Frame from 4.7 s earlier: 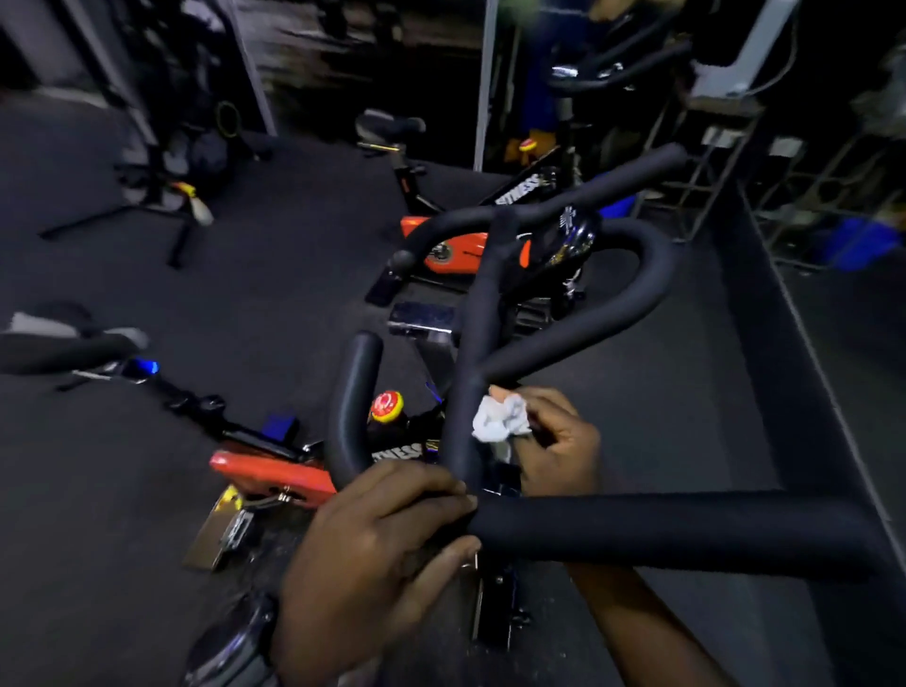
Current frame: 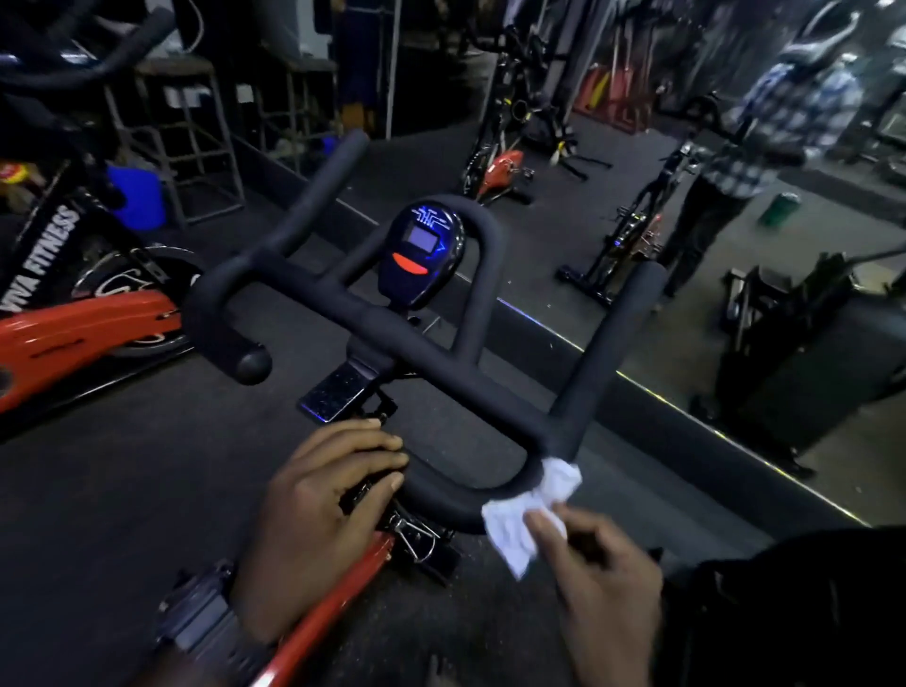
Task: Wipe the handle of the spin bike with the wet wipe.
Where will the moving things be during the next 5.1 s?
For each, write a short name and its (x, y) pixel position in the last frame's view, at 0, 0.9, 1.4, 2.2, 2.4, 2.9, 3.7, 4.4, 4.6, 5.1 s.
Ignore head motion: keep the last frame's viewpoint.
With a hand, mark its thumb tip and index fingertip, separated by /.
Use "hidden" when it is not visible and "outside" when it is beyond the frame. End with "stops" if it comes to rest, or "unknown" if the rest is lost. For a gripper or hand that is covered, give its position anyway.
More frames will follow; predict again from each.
white wet wipe: (527, 516) (398, 479) (393, 461) (345, 442) (337, 411) (315, 405) (434, 358) (463, 353) (484, 241) (490, 270)
left hand: (399, 469)/(406, 454) (369, 467)/(369, 426) (345, 464)/(357, 431) (344, 445)/(360, 444) (330, 412)/(335, 418) (319, 410)/(298, 383) (367, 366)/(358, 310) (392, 322)/(386, 292) (394, 302)/(382, 250) (388, 299)/(383, 250)
right hand: (515, 513)/(532, 523) (411, 488)/(403, 448) (404, 483)/(381, 453) (330, 480)/(344, 437) (336, 413)/(334, 401) (322, 410)/(318, 405) (433, 372)/(419, 368) (448, 360)/(457, 371) (487, 252)/(486, 247) (481, 285)/(475, 270)

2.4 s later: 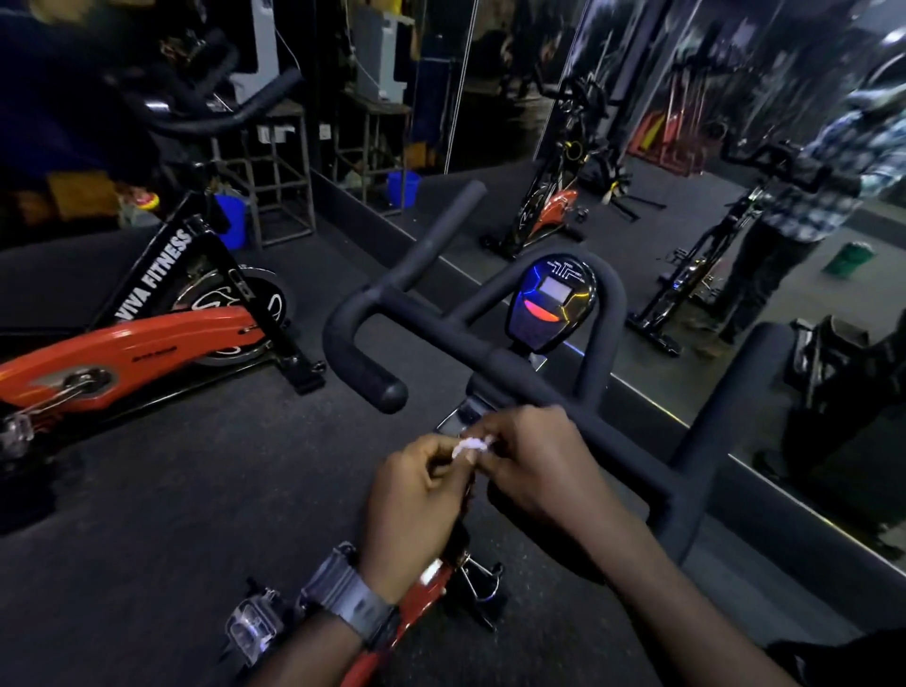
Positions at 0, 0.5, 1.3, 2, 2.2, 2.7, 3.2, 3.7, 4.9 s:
white wet wipe: (471, 448) (444, 438) (565, 404) (588, 401) (611, 294) (619, 323) (585, 339) (603, 283) (578, 248)
left hand: (472, 448)/(477, 454) (452, 444)/(435, 417) (495, 405)/(489, 351) (529, 367)/(517, 336) (523, 346)/(514, 297) (529, 345)/(518, 297) (529, 351)/(522, 299) (530, 335)/(525, 298) (503, 254)/(518, 279)
right hand: (473, 449)/(468, 437) (453, 443)/(445, 438) (566, 419)/(548, 412) (574, 407)/(581, 418) (616, 306)/(611, 299) (606, 336)/(604, 322) (588, 359)/(574, 353) (625, 315)/(611, 300) (571, 251)/(575, 248)

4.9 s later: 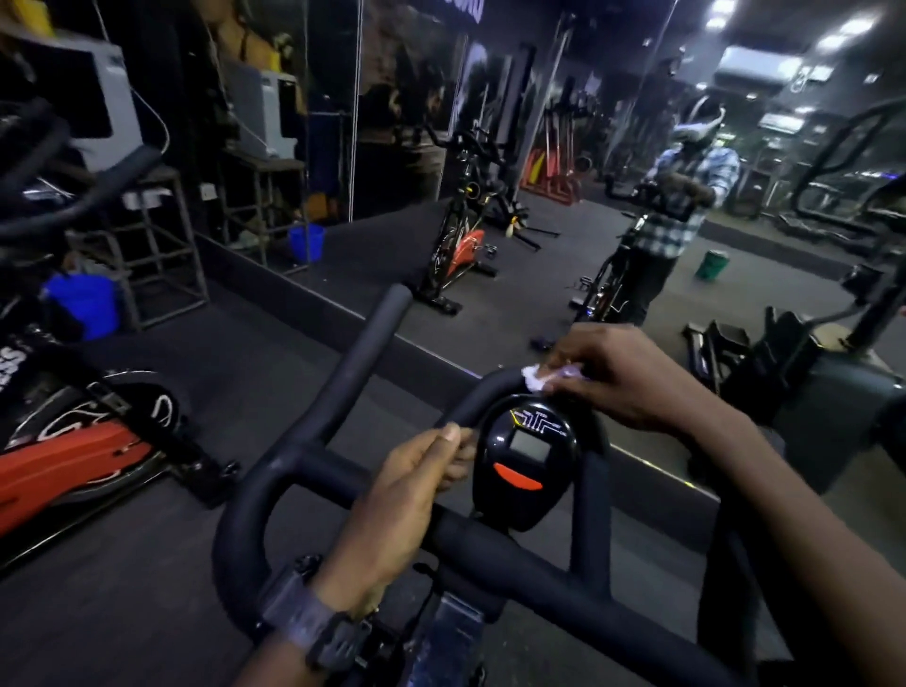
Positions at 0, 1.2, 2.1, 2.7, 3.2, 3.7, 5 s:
white wet wipe: (544, 377) (378, 499) (326, 516) (381, 547) (472, 563) (506, 519) (474, 401)
left hand: (461, 416)/(480, 432) (326, 434)/(355, 431) (224, 457)/(254, 422) (309, 461)/(325, 457) (422, 502)/(416, 455) (428, 508)/(419, 454) (380, 492)/(398, 465)
right hand: (537, 384)/(538, 376) (410, 525)/(380, 511) (351, 505)/(335, 507) (379, 525)/(378, 511) (494, 597)/(494, 575) (519, 539)/(514, 516) (501, 428)/(492, 406)

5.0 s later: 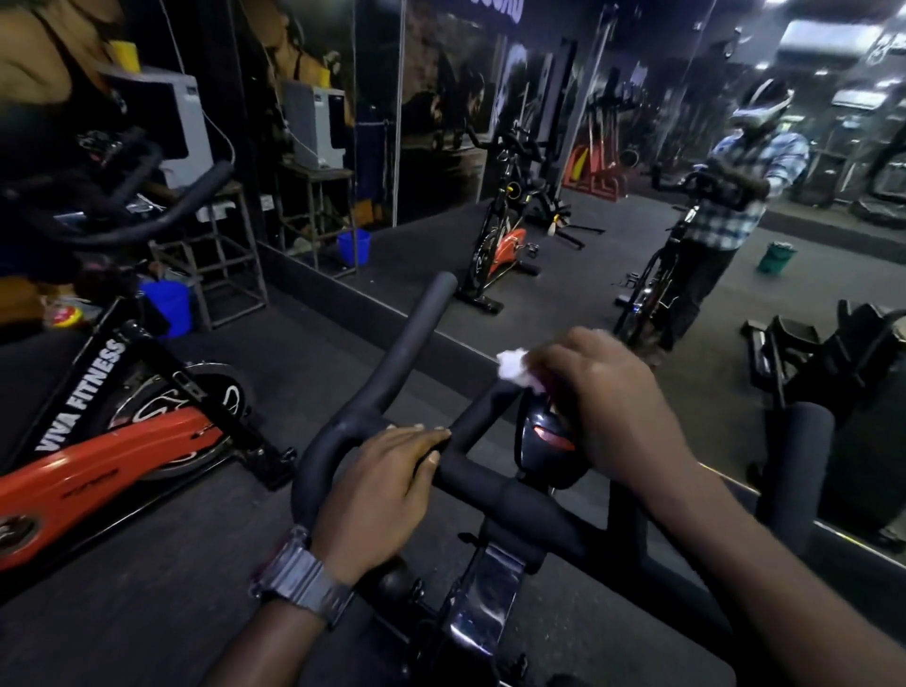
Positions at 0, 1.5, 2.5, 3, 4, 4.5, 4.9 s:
white wet wipe: (517, 368) hidden (440, 296) (411, 319) (404, 403) (393, 390) (383, 379)
left hand: (433, 451)/(447, 430) (350, 412)/(326, 372) (354, 383)/(367, 362) (350, 390)/(366, 367) (352, 396)/(372, 369) stops
right hand: (542, 392)/(534, 374) (402, 341)/(399, 335) (444, 303)/(435, 295) (428, 316)/(434, 304) (401, 384)/(389, 382) (450, 289)/(444, 287) (458, 278)/(453, 270)

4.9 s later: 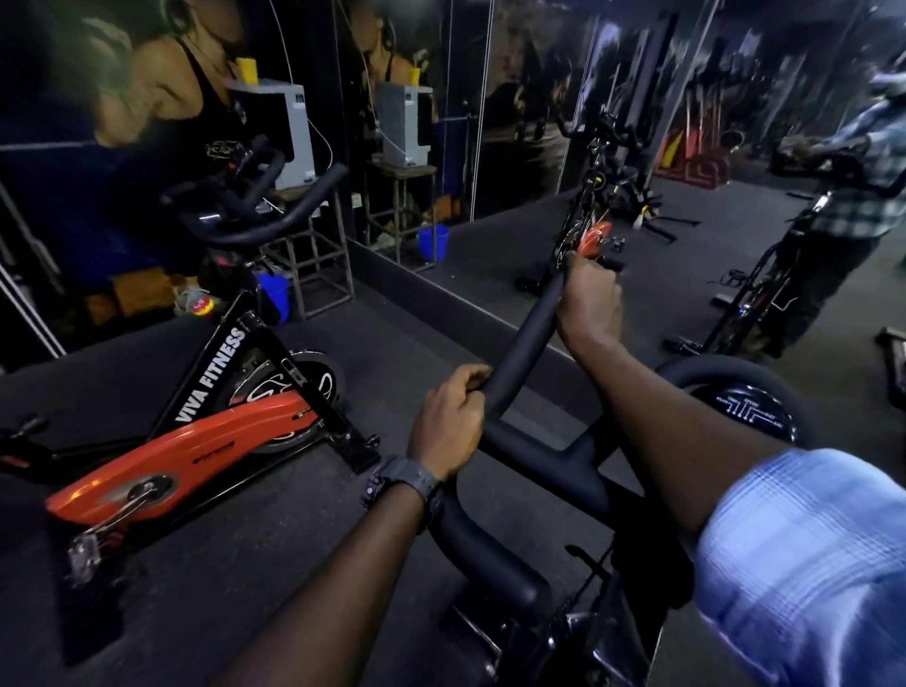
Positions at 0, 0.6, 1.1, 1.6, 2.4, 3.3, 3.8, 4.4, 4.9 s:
white wet wipe: (499, 382) (486, 363) hidden hidden (424, 548) (477, 491) (464, 483) (468, 520) (495, 585)
left hand: (477, 398)/(491, 375) (460, 383)/(463, 368) (453, 364)/(474, 367) (431, 339)/(469, 366) (337, 432)/(413, 407) (419, 388)/(472, 394) (410, 395)/(468, 403) (413, 402)/(475, 407) (411, 406)/(470, 413)
right hand: (581, 280)/(575, 271) (498, 363)/(490, 354) (515, 347)/(514, 336) (487, 392)/(486, 383) (457, 543)/(426, 555) (479, 492)/(464, 498) (468, 480)/(454, 483) (484, 513)/(476, 526) (488, 634)/(491, 607)

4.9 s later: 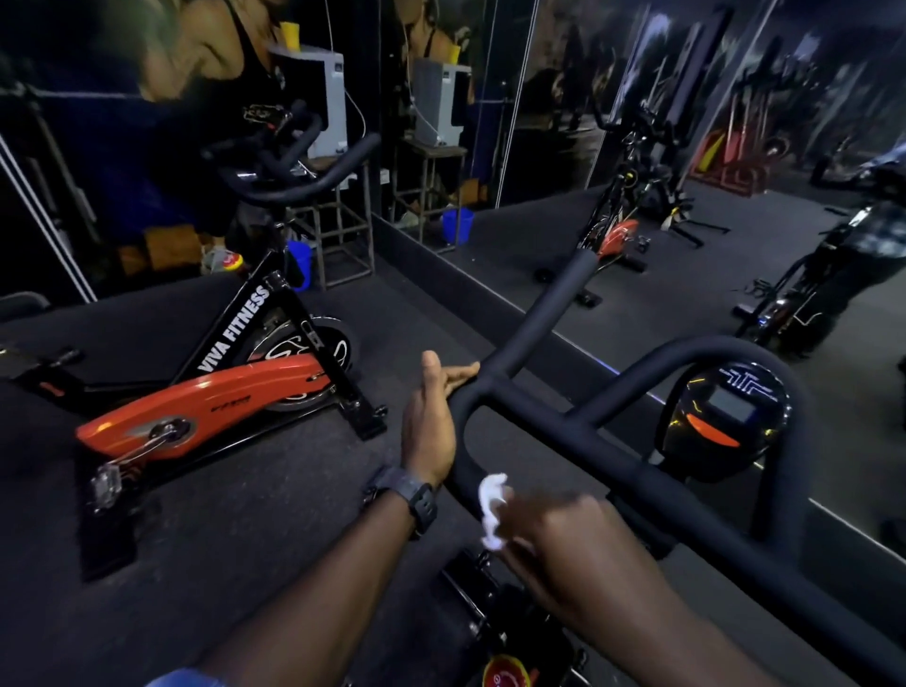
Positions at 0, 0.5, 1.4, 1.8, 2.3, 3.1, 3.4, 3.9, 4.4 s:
white wet wipe: (493, 510) (484, 527) (508, 543) (506, 480) (466, 393) (616, 514) (619, 539) (576, 567) outside
left hand: (431, 350)/(483, 369) (477, 338)/(513, 362) (479, 345)/(512, 369) (463, 340)/(510, 364) (411, 330)/(478, 340) (508, 395)/(519, 390) (579, 458)/(568, 434) (589, 475)/(579, 457) outside
right hand: (483, 546)/(487, 530) (494, 474)/(498, 512) (505, 504)/(491, 536) (474, 503)/(496, 445) (490, 379)/(482, 358) (613, 525)/(606, 524) (628, 562)/(622, 555) (581, 568)/(570, 570) outside

